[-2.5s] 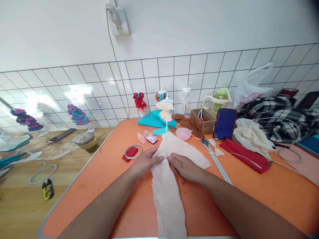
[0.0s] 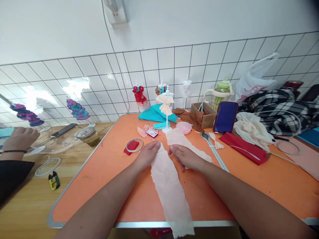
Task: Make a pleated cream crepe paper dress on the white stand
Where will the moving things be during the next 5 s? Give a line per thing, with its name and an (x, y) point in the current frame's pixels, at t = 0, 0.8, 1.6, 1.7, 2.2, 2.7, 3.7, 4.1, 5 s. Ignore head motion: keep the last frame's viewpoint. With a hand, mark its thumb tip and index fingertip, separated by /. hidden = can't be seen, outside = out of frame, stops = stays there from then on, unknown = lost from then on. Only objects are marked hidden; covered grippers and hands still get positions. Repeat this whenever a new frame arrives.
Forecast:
long cream crepe paper strip: (169, 186) (150, 177) (142, 151) (143, 151) (143, 152) (141, 138) stops
wide cream crepe paper piece: (187, 144) (187, 144) (187, 144) (187, 144) (187, 144) (188, 151) (173, 157) (170, 163) (170, 169)
black thread snips: (170, 152) (142, 166) hidden hidden hidden hidden hidden (184, 140) (189, 144)
small cream paper bow: (215, 141) (215, 141) (215, 141) (215, 141) (215, 141) (215, 141) (209, 132) (179, 138) (181, 142)
tiny cream paper scrap: hidden (130, 185) (130, 185) (130, 185) (183, 123) hidden hidden hidden hidden
left hand: (161, 143)/(160, 150) (133, 153)/(131, 150) (137, 151)/(132, 149) (138, 149)/(134, 147) (138, 139)/(137, 134) (177, 178)/(182, 157) (164, 155)/(161, 161) (163, 157)/(158, 163) (173, 169)/(176, 158)
right hand: (171, 146)/(170, 155) (144, 166)/(138, 162) (136, 161)/(134, 158) (128, 190)/(127, 182) (186, 122)/(183, 121) (194, 144)/(195, 143) (212, 134)/(213, 137) (183, 142)/(184, 143) (188, 147)/(189, 147)

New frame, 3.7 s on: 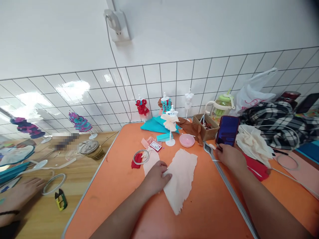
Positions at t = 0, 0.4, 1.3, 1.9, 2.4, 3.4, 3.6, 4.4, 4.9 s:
wide cream crepe paper piece: (180, 178) (177, 184) (178, 190) (176, 174) (168, 176) (162, 175) stops
black thread snips: hidden (188, 156) (194, 160) (197, 154) (204, 151) (197, 179) (187, 173) (186, 174) (185, 174)
small cream paper bow: (212, 147) (183, 154) (185, 157) (189, 151) (199, 157) stops
left hand: (171, 175)/(168, 180) (170, 175)/(165, 182) (181, 189)/(182, 176) (171, 179)/(171, 172) (169, 170)/(163, 171) (164, 168)/(165, 166) (167, 170)/(168, 168) (168, 172)/(168, 165) (170, 175)/(171, 167)
right hand: (216, 150)/(217, 152) (188, 158)/(189, 159) (193, 163)/(193, 162) (197, 155)/(197, 156) (206, 154)/(205, 155) (184, 165)/(180, 173) (184, 165)/(186, 182) (182, 165)/(185, 181) (180, 166)/(184, 180)

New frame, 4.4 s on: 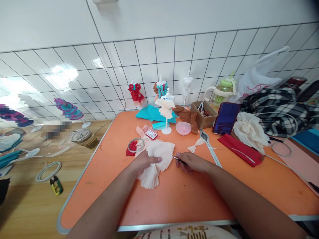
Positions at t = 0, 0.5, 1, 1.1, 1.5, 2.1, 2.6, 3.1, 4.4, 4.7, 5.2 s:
wide cream crepe paper piece: (157, 160) (158, 162) (157, 159) (157, 159) (157, 160) (160, 160) (161, 161) (162, 162) (162, 164) stops
left hand: (162, 159)/(163, 153) (164, 162)/(165, 154) (165, 158)/(164, 153) (164, 158)/(163, 152) (164, 159)/(163, 152) (167, 161)/(167, 155) (168, 162)/(168, 155) (170, 165)/(170, 157) (165, 155)/(166, 150) (167, 157)/(167, 151) (170, 158)/(169, 152)

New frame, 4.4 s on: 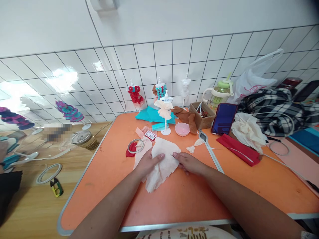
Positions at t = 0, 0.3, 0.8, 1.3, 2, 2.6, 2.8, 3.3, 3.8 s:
wide cream crepe paper piece: (161, 164) (162, 164) (163, 166) (162, 167) (162, 171) (163, 172) (163, 173) stops
left hand: (164, 155)/(165, 150) (166, 157)/(166, 152) (169, 158)/(168, 152) (165, 154)/(167, 149) (165, 157)/(159, 142) (167, 158)/(160, 139) (168, 159)/(161, 140) (169, 161)/(162, 140) (170, 162)/(162, 142)

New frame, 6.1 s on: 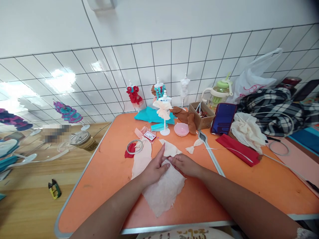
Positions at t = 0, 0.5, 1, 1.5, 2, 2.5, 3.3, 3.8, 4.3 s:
wide cream crepe paper piece: (164, 188) (152, 166) (156, 156) (158, 160) (155, 149) (151, 147) stops
small cream crepe paper piece: (171, 148) (170, 149) (174, 146) (168, 148) (164, 140) stops
black thread snips: (170, 160) (179, 155) (178, 154) (178, 158) (179, 152) (190, 155) (171, 151) stops
short white tape strip: (241, 153) (241, 153) (241, 153) (241, 153) (241, 153) (241, 153) (210, 154) (186, 154) (172, 174)
left hand: (170, 164)/(163, 145) (148, 148)/(147, 137) (159, 166)/(159, 153) (161, 169)/(161, 149) (160, 161)/(159, 151) (154, 155)/(162, 152) (160, 163)/(167, 162) (164, 159)/(170, 151) (165, 165)/(168, 170)
right hand: (169, 158)/(176, 168) (175, 156)/(173, 157) (181, 154)/(177, 154) (178, 159)/(170, 159) (179, 152)/(174, 150) (193, 160)/(192, 160) (228, 148)/(221, 146) (201, 150)/(196, 151) (178, 169)/(167, 152)

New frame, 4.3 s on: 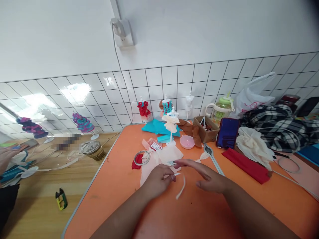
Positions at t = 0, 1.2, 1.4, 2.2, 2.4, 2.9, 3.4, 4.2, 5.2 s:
short white tape strip: (182, 186) (173, 167) (172, 166) (177, 164) (177, 162) (179, 162) (178, 168) (176, 172) (180, 164)
left hand: (174, 177)/(177, 182) (172, 169)/(175, 160) (172, 170)/(174, 158) (166, 181)/(178, 159) (165, 176)/(178, 159) (172, 168)/(170, 171) (176, 172)/(179, 178) (174, 176)/(178, 182) (177, 174)/(182, 178)
right hand: (188, 181)/(177, 163) (215, 159)/(212, 154) (217, 161)/(214, 156) (180, 175)/(174, 168) (181, 174)/(177, 171) (188, 160)/(188, 164) (180, 169)/(177, 171) (178, 174)/(174, 172) (183, 171)/(180, 172)

